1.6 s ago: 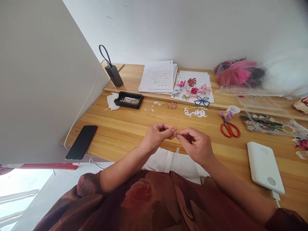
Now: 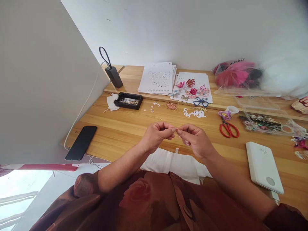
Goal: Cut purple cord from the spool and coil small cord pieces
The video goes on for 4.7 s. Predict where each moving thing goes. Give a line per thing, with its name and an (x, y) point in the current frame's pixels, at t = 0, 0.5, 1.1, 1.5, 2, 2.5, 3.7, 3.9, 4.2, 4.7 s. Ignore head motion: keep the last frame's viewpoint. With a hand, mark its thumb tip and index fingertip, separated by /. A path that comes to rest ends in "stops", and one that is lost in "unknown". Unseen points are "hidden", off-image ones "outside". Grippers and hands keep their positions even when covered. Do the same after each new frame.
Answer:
small thread-wrapped wire ornament: (176, 131) (178, 135) (175, 131) (178, 137) (177, 144) (175, 146) (174, 153) (174, 153) (172, 148) (177, 129)
left hand: (179, 130)/(174, 131) (179, 136)/(175, 135) (178, 129)/(173, 131) (179, 138)/(175, 139) (181, 144)/(175, 143) (180, 146)/(173, 146) (174, 153)/(170, 152) (174, 154)/(170, 154) (173, 149)/(169, 148) (179, 127)/(175, 129)
right hand: (176, 131)/(178, 133) (181, 131)/(179, 133) (175, 135)/(176, 138) (181, 136)/(179, 138) (178, 142)/(180, 142) (176, 148)/(179, 148) (173, 150)/(176, 148) (171, 149)/(174, 147) (171, 147)/(174, 145) (178, 129)/(180, 128)

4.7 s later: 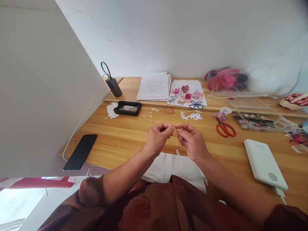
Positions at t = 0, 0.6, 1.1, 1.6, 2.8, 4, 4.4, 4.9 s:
left hand: (177, 127)/(174, 130) (181, 124)/(180, 128) (181, 127)/(178, 129) (181, 127)/(179, 129) (180, 128)/(178, 131) stops
right hand: (176, 129)/(178, 129) (182, 125)/(185, 129) (180, 126)/(183, 130) (180, 126)/(183, 130) (180, 126)/(182, 132) (176, 131)/(177, 134) (181, 131)/(180, 132) (178, 130)/(179, 133)

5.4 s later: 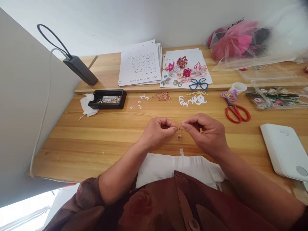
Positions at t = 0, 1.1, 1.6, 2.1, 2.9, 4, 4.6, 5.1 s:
small thread-wrapped wire ornament: (179, 130) (181, 129) (177, 127) (179, 126) (179, 128) (175, 123) (180, 130) (177, 128)
left hand: (179, 129)/(175, 130) (182, 129)/(177, 130) (178, 126)/(174, 127) (180, 124)/(175, 126) (181, 128)/(176, 130) (178, 122)/(172, 124) (180, 129)/(176, 131) (178, 128)/(174, 128)
right hand: (183, 123)/(182, 126) (179, 124)/(182, 126) (181, 129)/(180, 132) (178, 125)/(181, 128) (178, 126)/(180, 128) (177, 130)/(177, 133) (178, 125)/(181, 128) (181, 129)/(180, 132)

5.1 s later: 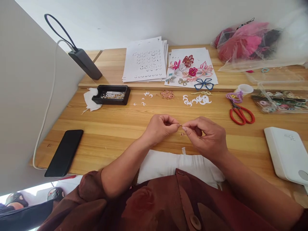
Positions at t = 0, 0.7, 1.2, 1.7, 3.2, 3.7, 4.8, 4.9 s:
left hand: (182, 126)/(178, 126) (182, 121)/(177, 123) (183, 131)/(180, 131) (186, 122)/(180, 125) (188, 123)/(183, 122) (187, 123)/(181, 124) (187, 123)/(182, 122) (188, 123)/(182, 122)
right hand: (186, 127)/(184, 130) (179, 126)/(182, 129) (185, 125)/(185, 127) (183, 125)/(186, 124) (185, 121)/(189, 123) (184, 123)/(187, 125) (185, 121)/(187, 123) (185, 120)/(187, 123)

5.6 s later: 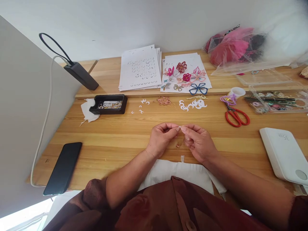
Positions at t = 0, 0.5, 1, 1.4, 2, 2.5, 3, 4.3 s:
small thread-wrapped wire ornament: (180, 128) (179, 128) (178, 128) (177, 127) (178, 128) (178, 128) (179, 128) (182, 136)
left hand: (182, 127)/(178, 129) (181, 127)/(177, 129) (181, 126)/(177, 129) (180, 125)/(174, 127) (180, 127)/(175, 129) (181, 127)/(175, 129) (181, 128)/(176, 129) (184, 135)/(179, 136)
right hand: (181, 127)/(184, 130) (180, 128)/(183, 130) (179, 130)/(181, 130) (181, 127)/(183, 132) (182, 128)/(182, 127) (184, 127)/(180, 125) (184, 127)/(181, 126) (184, 128)/(186, 130)

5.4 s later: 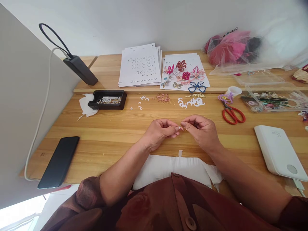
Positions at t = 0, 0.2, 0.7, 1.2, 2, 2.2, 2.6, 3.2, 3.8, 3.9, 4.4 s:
small thread-wrapped wire ornament: (181, 128) (179, 125) (177, 126) (178, 126) (181, 128) (176, 123) (180, 130) (176, 123) (177, 125) (176, 122) (181, 130)
left hand: (183, 128)/(178, 129) (181, 125)/(176, 126) (179, 126)/(175, 127) (181, 126)/(176, 126) (181, 128)/(177, 129) (179, 122)/(174, 123) (182, 131)/(177, 131) (178, 123)/(173, 124) (180, 124)/(175, 125) (178, 121)/(173, 123) (183, 131)/(179, 131)
right hand: (180, 123)/(182, 125) (178, 124)/(180, 126) (181, 128)/(181, 129) (178, 126)/(180, 128) (180, 125)/(181, 127) (177, 128)/(178, 131) (183, 123)/(183, 125) (178, 131)/(177, 133) (177, 127)/(180, 129) (176, 129)/(178, 133) (181, 125)/(183, 126)

